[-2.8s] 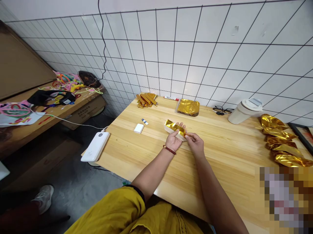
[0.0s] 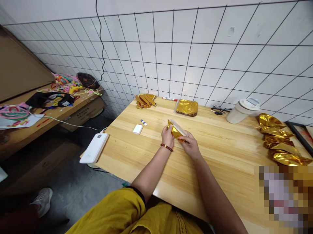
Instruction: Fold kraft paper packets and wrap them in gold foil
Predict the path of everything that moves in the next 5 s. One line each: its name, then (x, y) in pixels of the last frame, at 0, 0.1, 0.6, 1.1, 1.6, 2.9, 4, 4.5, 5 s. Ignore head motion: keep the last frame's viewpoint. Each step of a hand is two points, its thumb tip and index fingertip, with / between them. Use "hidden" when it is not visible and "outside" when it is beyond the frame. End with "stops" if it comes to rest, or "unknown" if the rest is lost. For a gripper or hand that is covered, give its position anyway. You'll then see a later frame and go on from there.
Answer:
gold foil paper sheet: (177, 130) (177, 130) (182, 132) (179, 135) (178, 136) (185, 132) stops
left hand: (173, 124)/(171, 128) (174, 124)/(173, 127) (178, 128)/(176, 126) (177, 131)/(175, 127) (171, 126)/(172, 126) (182, 130)/(179, 125) stops
right hand: (180, 140)/(177, 138) (180, 140)/(178, 138) (185, 136)/(189, 129) (187, 136)/(186, 133) (179, 141)/(180, 135) (195, 131)/(192, 132) (196, 131)/(193, 132) (197, 131)/(194, 132) (193, 132)/(192, 133)

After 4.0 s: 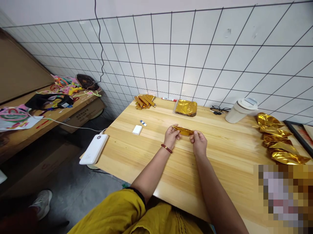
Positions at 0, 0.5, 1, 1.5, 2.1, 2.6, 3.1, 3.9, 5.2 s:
left hand: (181, 129)/(178, 126) (183, 129)/(179, 126) (182, 129)/(178, 127) (182, 128)/(181, 131) (186, 131)/(184, 134) stops

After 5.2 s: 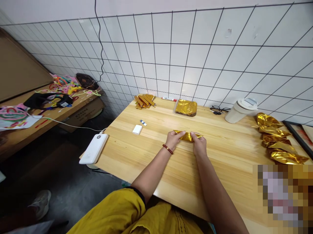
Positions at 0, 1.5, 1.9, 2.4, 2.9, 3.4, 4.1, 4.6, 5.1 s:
gold foil paper sheet: (187, 136) (187, 135) (187, 134) (185, 132) (183, 130) (184, 130) (184, 131) (182, 129) (181, 131)
left hand: (187, 132)/(184, 134) (182, 128)/(180, 134) (179, 127)/(177, 132) (178, 126)/(178, 129) (177, 125)/(177, 126) (179, 129)/(179, 125) (179, 127)/(178, 122) (178, 126)/(173, 121) (185, 134)/(184, 125)
right hand: (191, 133)/(190, 133) (198, 131)/(194, 133) (198, 131)/(195, 136) (196, 131)/(193, 135) (192, 132)/(190, 131) (192, 132)/(190, 130) (192, 133)/(191, 127) (188, 134)/(188, 129) (188, 135)/(186, 138)

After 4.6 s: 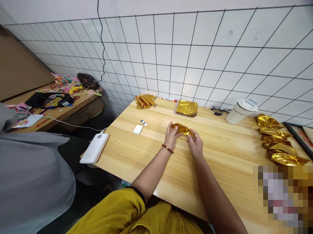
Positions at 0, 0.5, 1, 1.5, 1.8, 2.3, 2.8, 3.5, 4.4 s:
gold foil paper sheet: (183, 129) (181, 132) (187, 133) (187, 132) (185, 133) (185, 132) (183, 133) (188, 134) (187, 134)
left hand: (178, 126)/(173, 122) (186, 134)/(185, 126) (183, 132)/(182, 127) (183, 129)/(181, 123) (181, 128)/(179, 123) (181, 128)/(183, 126) (176, 126)/(180, 126) (182, 129)/(185, 128) (180, 129)/(183, 126)
right hand: (188, 135)/(189, 129) (188, 135)/(186, 139) (196, 132)/(195, 131) (193, 133)/(188, 132) (191, 133)/(187, 131) (191, 133)/(187, 130) (191, 134)/(186, 130) (196, 132)/(191, 130) (194, 133)/(191, 130)

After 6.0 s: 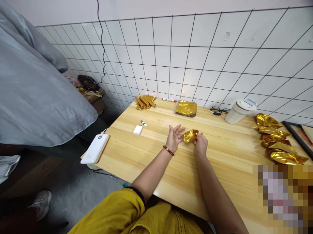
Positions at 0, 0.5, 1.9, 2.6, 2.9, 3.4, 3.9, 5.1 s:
gold foil paper sheet: (190, 136) (182, 136) (188, 133) stops
left hand: (172, 125)/(182, 126) (181, 129)/(179, 126) (182, 130)/(183, 128) stops

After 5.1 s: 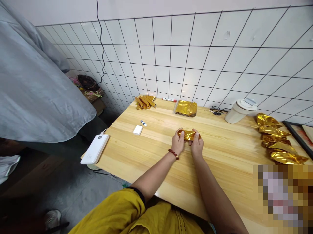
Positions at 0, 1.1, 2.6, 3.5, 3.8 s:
left hand: (183, 131)/(183, 129) (175, 128)/(180, 127) (183, 130)/(183, 128) stops

